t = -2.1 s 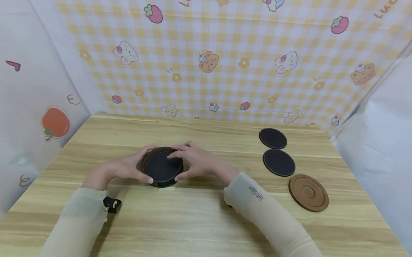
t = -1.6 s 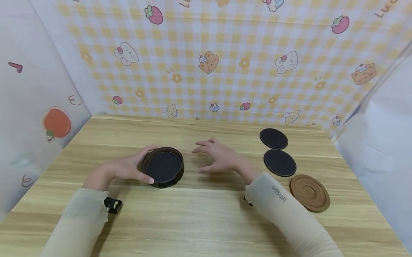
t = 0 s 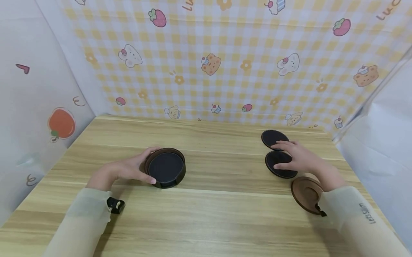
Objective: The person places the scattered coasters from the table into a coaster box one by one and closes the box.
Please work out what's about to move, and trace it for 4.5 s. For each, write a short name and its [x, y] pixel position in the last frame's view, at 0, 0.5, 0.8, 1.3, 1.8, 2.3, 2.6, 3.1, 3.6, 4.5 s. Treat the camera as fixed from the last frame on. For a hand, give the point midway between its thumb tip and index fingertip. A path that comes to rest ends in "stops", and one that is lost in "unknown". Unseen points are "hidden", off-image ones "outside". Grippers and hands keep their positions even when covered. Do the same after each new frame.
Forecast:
black round coaster: [281, 164] [280, 164] [279, 164] [275, 165] [269, 163] [259, 162] [254, 160] [243, 159] [229, 158] [199, 158]
right hand: [271, 157] [273, 165] [272, 167] [269, 169] [263, 167] [254, 165] [248, 164] [237, 162] [223, 162] [193, 163]

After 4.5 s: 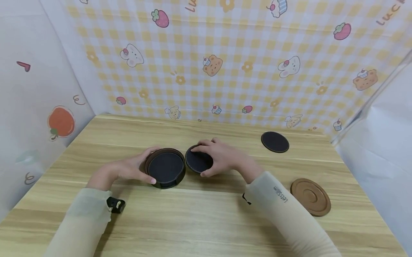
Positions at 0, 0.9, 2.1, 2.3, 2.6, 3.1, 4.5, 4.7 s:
black round coaster: [200, 158] [168, 161] [163, 167] stops
right hand: [193, 163] [162, 164] [156, 169] [161, 167] [172, 163] [186, 159] [229, 137] [237, 136]

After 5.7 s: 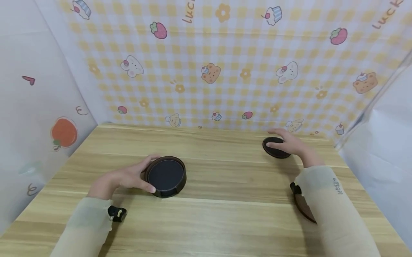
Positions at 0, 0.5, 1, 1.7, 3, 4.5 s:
black round coaster: [277, 148] [276, 147] [275, 147] [272, 149] [263, 152] [220, 161]
right hand: [266, 138] [272, 144] [272, 148] [269, 151] [261, 154] [217, 166]

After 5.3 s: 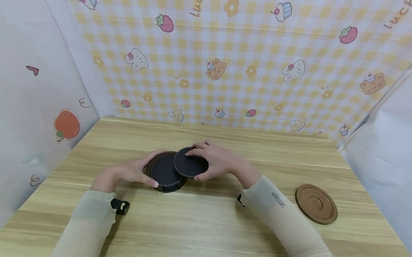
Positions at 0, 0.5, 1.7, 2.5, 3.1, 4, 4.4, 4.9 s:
black round coaster: [191, 162] [174, 165] [166, 169] stops
right hand: [187, 168] [171, 171] [163, 175] [172, 175] [204, 177] [270, 181] [298, 190] [306, 206]

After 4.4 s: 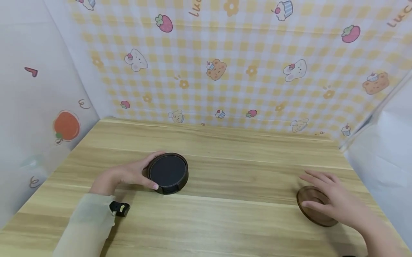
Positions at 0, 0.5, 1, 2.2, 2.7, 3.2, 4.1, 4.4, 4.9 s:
round brown wooden lid: [317, 206] [317, 206] [319, 206] [316, 206] [312, 203] [303, 200] [283, 191] [275, 188] [260, 184]
right hand: [300, 191] [308, 208] [311, 214] [309, 213] [304, 211] [296, 206] [276, 198] [268, 196] [253, 192]

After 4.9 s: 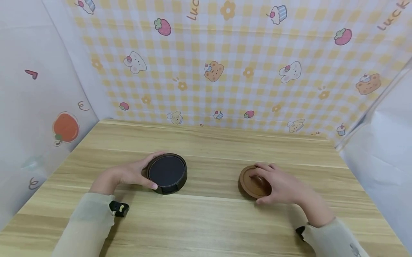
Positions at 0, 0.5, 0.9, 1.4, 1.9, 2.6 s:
round brown wooden lid: [257, 182] [235, 179] [217, 174] [197, 173] [179, 171] [164, 169]
right hand: [250, 191] [229, 186] [210, 182] [190, 181] [175, 179] [158, 177]

